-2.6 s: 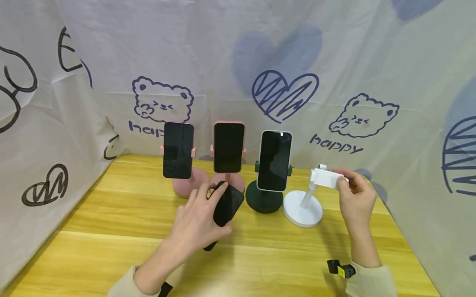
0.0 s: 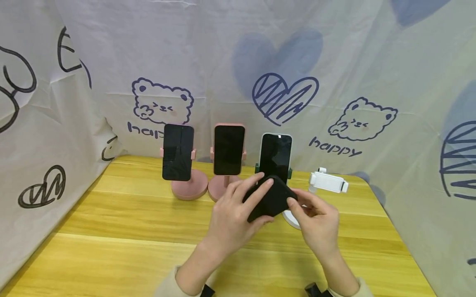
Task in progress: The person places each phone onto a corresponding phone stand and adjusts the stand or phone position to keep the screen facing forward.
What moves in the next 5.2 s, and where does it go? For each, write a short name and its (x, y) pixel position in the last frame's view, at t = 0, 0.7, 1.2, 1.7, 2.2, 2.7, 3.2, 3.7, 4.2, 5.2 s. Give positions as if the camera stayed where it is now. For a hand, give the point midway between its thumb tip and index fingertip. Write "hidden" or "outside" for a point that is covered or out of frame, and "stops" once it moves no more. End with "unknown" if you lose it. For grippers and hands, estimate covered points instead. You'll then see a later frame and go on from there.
black smartphone: (270, 200) (271, 208) (271, 204) (269, 201) (278, 194) (310, 170) (353, 157) (357, 155) (359, 154) (348, 157)
left hand: (270, 197) (258, 198) (257, 196) (256, 193) (258, 187) (274, 182) (298, 176) (309, 178) stops
right hand: (286, 194) (289, 192) (280, 194) (271, 199) (281, 194) (308, 176) (346, 164) (348, 162) (349, 161) (337, 162)

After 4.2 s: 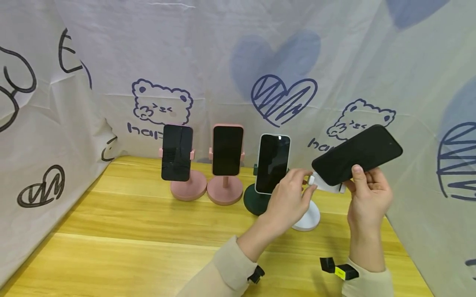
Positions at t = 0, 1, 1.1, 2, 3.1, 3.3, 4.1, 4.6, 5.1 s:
black smartphone: (357, 155) (346, 158) (346, 158) (346, 158) (335, 161) stops
right hand: (347, 162) (335, 163) (335, 164) (335, 166) (329, 167) (327, 165) (343, 134) (341, 135) (342, 138)

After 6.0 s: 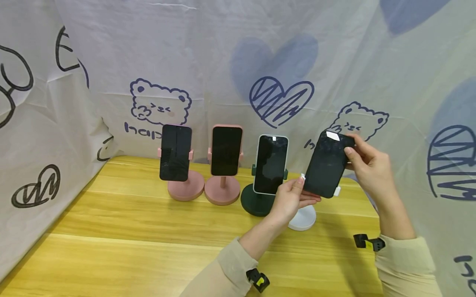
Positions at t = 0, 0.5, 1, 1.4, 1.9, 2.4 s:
black smartphone: (328, 164) (328, 166) (327, 168) (323, 176) (322, 181) (322, 180)
right hand: (336, 142) (336, 144) (336, 146) (332, 152) (331, 159) (335, 162)

